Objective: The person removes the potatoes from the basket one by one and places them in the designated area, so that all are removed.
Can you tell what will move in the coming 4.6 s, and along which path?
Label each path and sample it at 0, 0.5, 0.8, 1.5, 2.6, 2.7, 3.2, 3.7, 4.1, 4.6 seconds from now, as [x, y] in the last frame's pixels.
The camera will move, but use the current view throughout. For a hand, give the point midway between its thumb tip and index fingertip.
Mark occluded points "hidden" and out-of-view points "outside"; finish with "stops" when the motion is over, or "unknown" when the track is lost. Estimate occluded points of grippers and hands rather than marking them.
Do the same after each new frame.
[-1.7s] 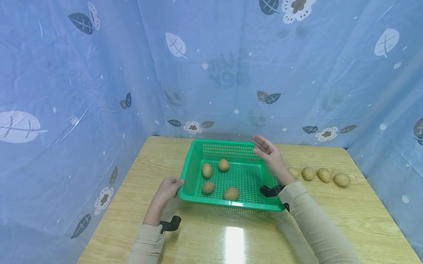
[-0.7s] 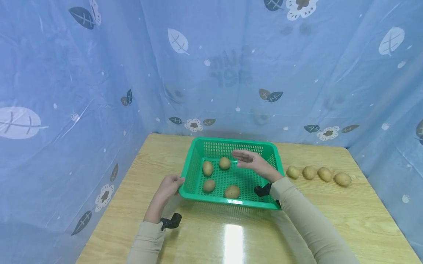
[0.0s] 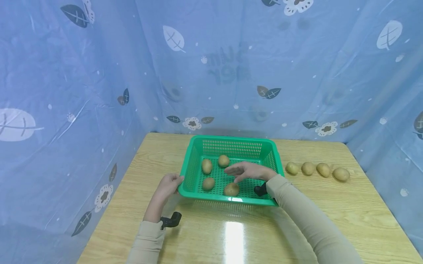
large oval potato: [231, 190] [231, 190] [231, 190] [231, 189] [229, 180] [229, 178] [229, 169] [233, 156] [240, 149] [253, 146]
right hand: [230, 177] [230, 185] [230, 188] [231, 189] [229, 179] [229, 178] [229, 168] [234, 155] [241, 148] [256, 144]

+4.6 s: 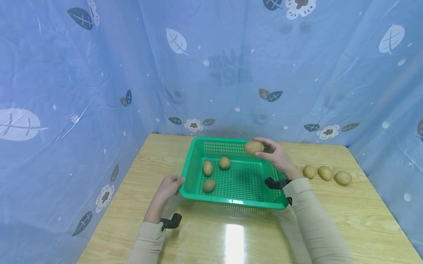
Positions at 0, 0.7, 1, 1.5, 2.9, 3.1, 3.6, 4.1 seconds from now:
large oval potato: [254, 148] [286, 150] [296, 153] [303, 168] [296, 188] stops
right hand: [257, 147] [291, 148] [302, 152] [308, 167] [301, 185] [301, 186] [303, 185] [309, 182]

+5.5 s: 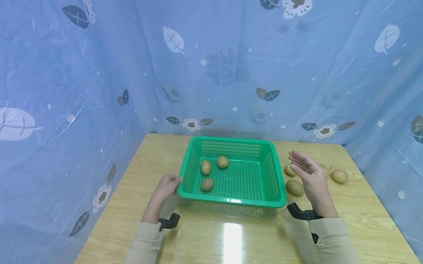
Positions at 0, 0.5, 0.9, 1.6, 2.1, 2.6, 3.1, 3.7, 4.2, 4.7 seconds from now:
right hand: [295, 158] [276, 148] [256, 143] [232, 145] [231, 149] [228, 154] [225, 159] stops

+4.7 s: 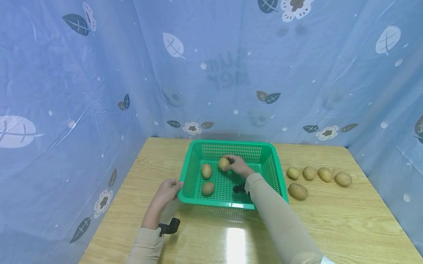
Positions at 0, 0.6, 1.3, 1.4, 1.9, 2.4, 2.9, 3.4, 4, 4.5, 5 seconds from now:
round potato: [224, 164] [222, 155] [224, 149] [225, 148] [234, 147] [246, 145] [264, 144] [281, 146] [299, 153] [310, 169] [318, 183]
right hand: [223, 163] [221, 155] [223, 148] [224, 147] [234, 146] [247, 144] [265, 143] [284, 144] [303, 151] [313, 166] [322, 182]

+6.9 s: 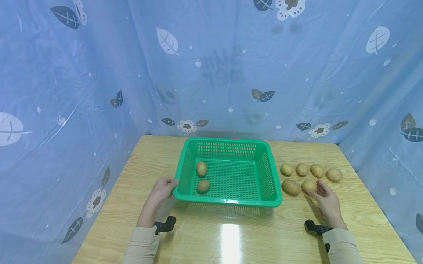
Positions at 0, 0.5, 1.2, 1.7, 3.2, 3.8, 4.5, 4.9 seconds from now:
right hand: [317, 185] [320, 178] [305, 162] [281, 153] [225, 142] [212, 144] [204, 159] [203, 163]

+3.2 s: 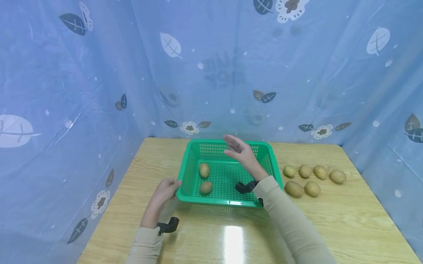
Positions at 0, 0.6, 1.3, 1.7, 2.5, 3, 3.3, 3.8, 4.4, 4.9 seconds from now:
small oblong potato: [204, 170] [204, 170] [204, 170] [204, 170] [205, 170] [205, 170] [205, 169] [208, 164] [208, 160] [213, 157]
right hand: [227, 143] [215, 146] [206, 160] [206, 165] [204, 169] [204, 169] [204, 168] [207, 164] [207, 159] [212, 156]

